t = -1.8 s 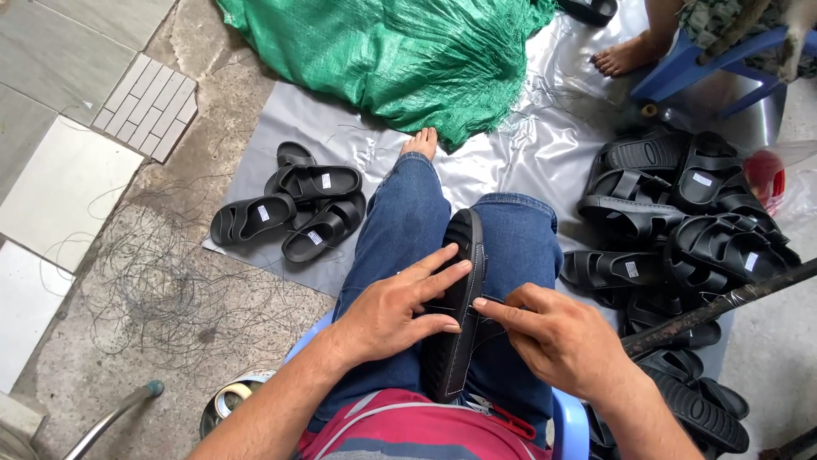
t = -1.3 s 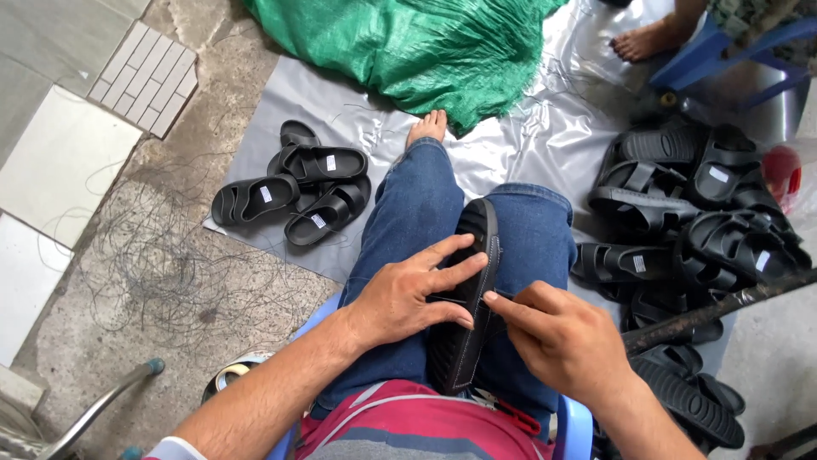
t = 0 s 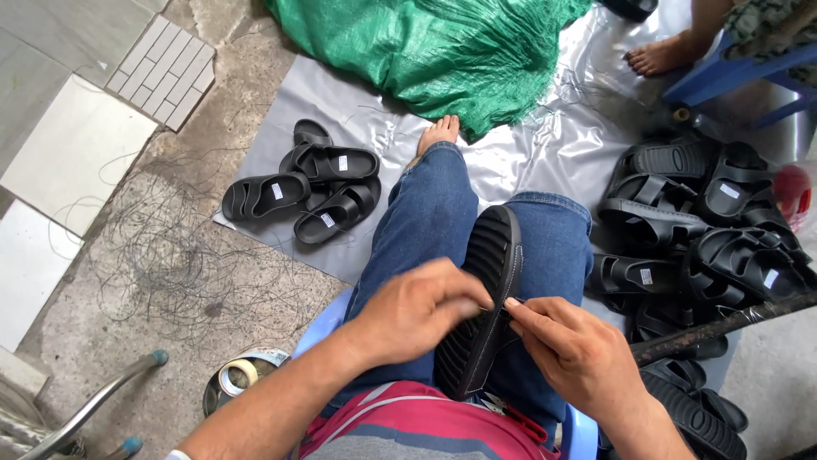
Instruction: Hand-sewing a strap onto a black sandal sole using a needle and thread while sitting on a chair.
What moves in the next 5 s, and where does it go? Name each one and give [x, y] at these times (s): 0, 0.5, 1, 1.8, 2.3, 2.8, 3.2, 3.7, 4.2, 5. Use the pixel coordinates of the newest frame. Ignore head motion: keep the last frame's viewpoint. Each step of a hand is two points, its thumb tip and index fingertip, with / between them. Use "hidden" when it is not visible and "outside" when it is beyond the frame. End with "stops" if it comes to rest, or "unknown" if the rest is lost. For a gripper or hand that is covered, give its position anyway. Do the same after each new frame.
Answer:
sewing awl needle: [500, 303] [515, 305] [502, 306] [503, 303] [502, 303] [500, 303] [499, 305] [501, 304] [508, 310] [532, 310]
white sewing thread: [485, 309] [479, 307] [473, 305] [473, 305] [473, 305] [480, 308] [467, 319] [477, 302] [494, 310] [524, 325]
left hand: [476, 307]/[489, 303] [475, 316]/[511, 290] [477, 328]/[495, 260] [489, 330]/[506, 264] [489, 330]/[505, 266] [470, 307]/[480, 297] [438, 337]/[445, 342] [470, 309]/[471, 285] [466, 314]/[518, 292] [505, 323]/[514, 313]
right hand: [520, 328]/[508, 301] [556, 353]/[524, 302] [542, 337]/[510, 304] [533, 334]/[508, 303] [525, 322]/[507, 305] [519, 325]/[514, 305] [521, 326]/[507, 307] [517, 326]/[509, 306] [542, 350]/[511, 306] [566, 344]/[538, 305]

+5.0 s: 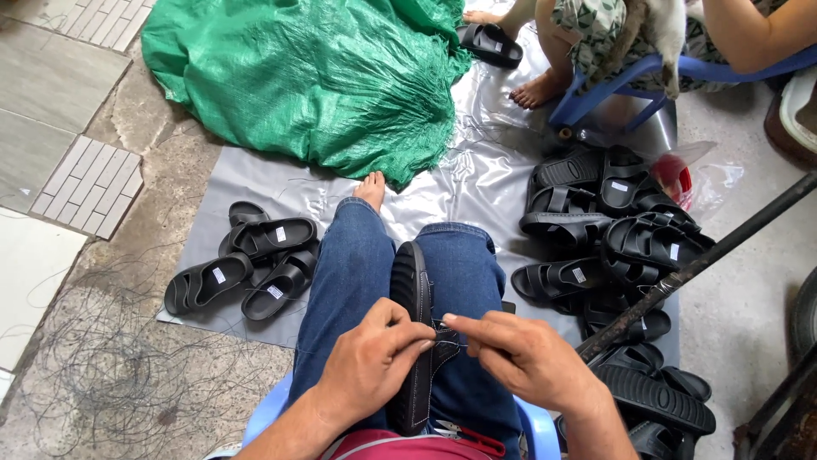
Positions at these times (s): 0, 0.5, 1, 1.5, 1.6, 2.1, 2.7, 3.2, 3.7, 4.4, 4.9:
sewing awl needle: [443, 325] [461, 332] [463, 335] [472, 322] [448, 325] [470, 323] [430, 338] [514, 300] [489, 318] [454, 345] [426, 325]
white sewing thread: [443, 341] [437, 336] [431, 336] [434, 329] [429, 330] [433, 328] [431, 347] [456, 332] [404, 339] [424, 334] [394, 330]
left hand: [426, 343]/[433, 332] [426, 342]/[433, 333] [425, 345]/[428, 341] [418, 334]/[423, 336] [419, 337]/[424, 334] [417, 331]/[422, 326] [416, 362]/[419, 354] [408, 362]/[411, 354] [387, 377]/[396, 386] [389, 350]/[412, 318] [372, 330]/[381, 298]
right hand: [479, 349]/[445, 319] [447, 336]/[444, 329] [438, 336]/[433, 328] [449, 328]/[446, 304] [433, 336]/[426, 306] [449, 321]/[445, 320] [437, 352]/[439, 341] [515, 309]/[508, 285] [427, 331]/[428, 323] [438, 341]/[432, 330] [462, 342]/[430, 320]

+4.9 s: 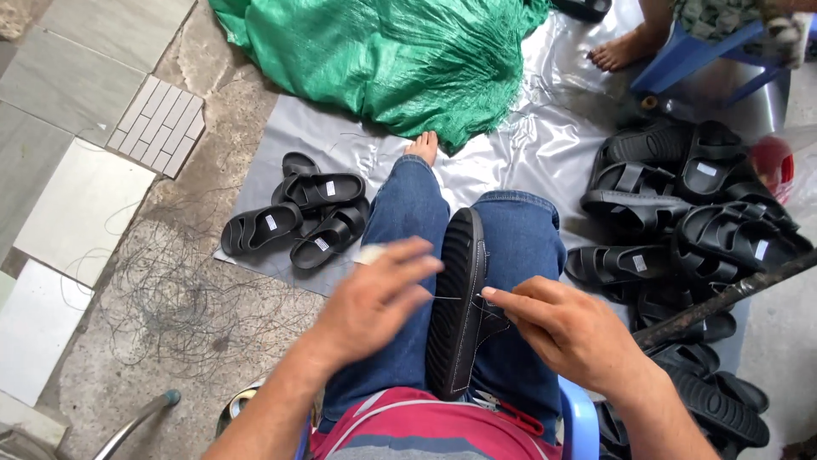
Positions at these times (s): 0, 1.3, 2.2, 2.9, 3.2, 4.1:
left hand: [425, 295]/[438, 264] [465, 323]/[473, 264] [468, 325]/[475, 261] [466, 325]/[474, 264] [470, 325]/[476, 265] [462, 324]/[468, 263]
right hand: [517, 319]/[485, 292] [510, 321]/[482, 293] [499, 305]/[484, 293] [521, 315]/[486, 295] [516, 312]/[487, 296] [485, 301]/[481, 291]

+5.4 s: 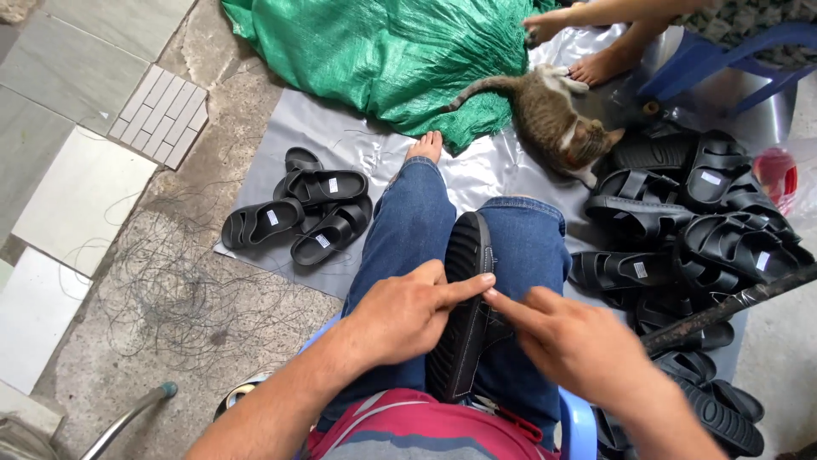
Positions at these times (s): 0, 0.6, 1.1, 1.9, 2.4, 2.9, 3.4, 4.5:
sewing awl needle: hidden [551, 348] [492, 307] [516, 307] [526, 302] [508, 299] [482, 296] [483, 293]
white sewing thread: hidden [516, 334] [488, 318] [459, 308] [483, 294] [415, 290] [456, 299] hidden
left hand: [449, 306]/[491, 278] [487, 320]/[491, 316] [471, 333]/[474, 329] [441, 329]/[443, 336] [453, 314]/[472, 285] [357, 243]/[350, 232] [465, 319]/[479, 266] [470, 316]/[480, 259]
right hand: [524, 338]/[490, 296] [520, 365]/[525, 281] [494, 329]/[502, 315] [497, 308]/[499, 300] [501, 297]/[495, 287] [539, 322]/[509, 293] [524, 314]/[489, 291] [508, 306]/[486, 291]

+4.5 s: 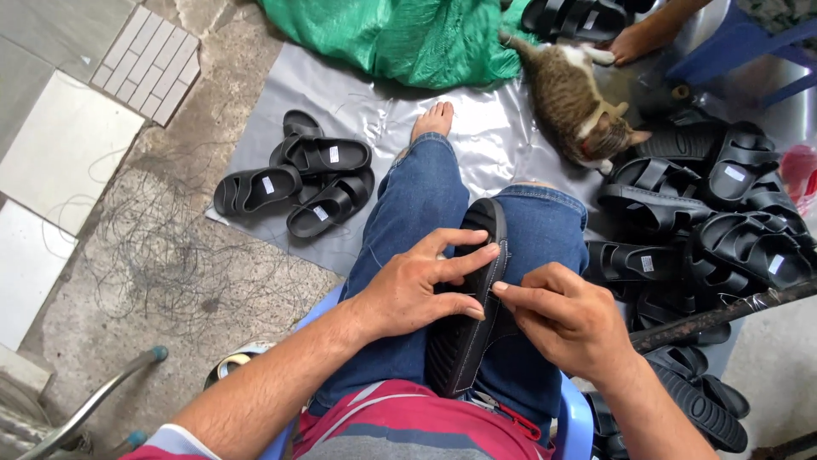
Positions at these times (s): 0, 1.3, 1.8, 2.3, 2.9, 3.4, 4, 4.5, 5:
sewing awl needle: [493, 289] [492, 289] [506, 304] [521, 321] [518, 305] [515, 293] [530, 299] [514, 292] [497, 285]
white sewing thread: hidden hidden [523, 293] [502, 309] [498, 321] [469, 291] [494, 291] [458, 285] [462, 289]
left hand: [478, 313]/[494, 253] [467, 307]/[505, 273] [507, 328]/[513, 267] [487, 311]/[490, 306] [468, 330]/[474, 328] [439, 303]/[447, 302] [467, 320]/[481, 274] [354, 217]/[351, 251] [475, 307]/[494, 248]
right hand: [518, 303]/[497, 288] [510, 313]/[499, 290] [586, 328]/[555, 276] [507, 330]/[510, 337] [659, 272]/[647, 275] [502, 294]/[504, 286] [506, 293]/[506, 284] [542, 325]/[516, 290] [536, 307]/[502, 282]

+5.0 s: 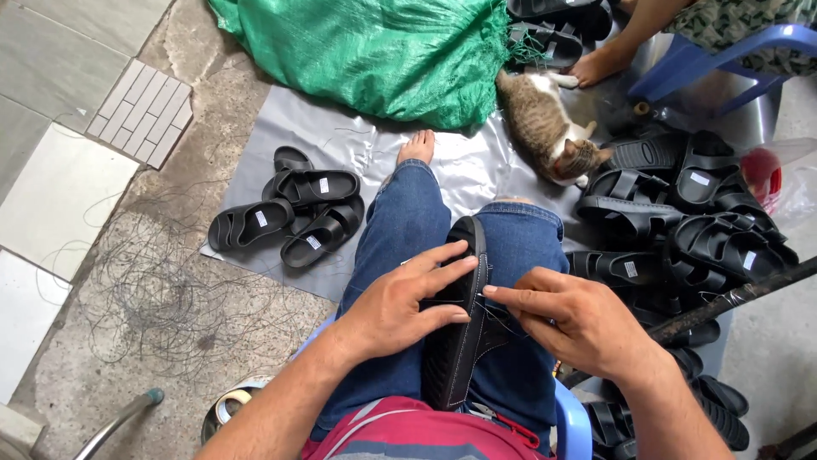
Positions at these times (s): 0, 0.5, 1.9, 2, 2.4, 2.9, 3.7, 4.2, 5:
sewing awl needle: [481, 295] [478, 291] [472, 290] [468, 289] [492, 295] [522, 302] [479, 298] [484, 295] [493, 290]
white sewing thread: [449, 302] hidden [465, 291] [455, 287] [481, 304] [518, 328] [481, 307] [493, 324] [471, 308]
left hand: [462, 317]/[475, 261] [463, 315]/[475, 256] [454, 307]/[459, 304] [442, 290]/[441, 267] [444, 305]/[492, 271] [489, 307]/[492, 299] [471, 336]/[478, 331] [460, 336]/[468, 332] [431, 312]/[447, 291]
right hand: [519, 314]/[486, 292] [512, 318]/[486, 288] [500, 311]/[484, 292] [498, 313]/[483, 293] [511, 326]/[487, 290] [548, 324]/[523, 276] [488, 312]/[493, 305] [623, 288]/[611, 285] [488, 293]/[489, 283]

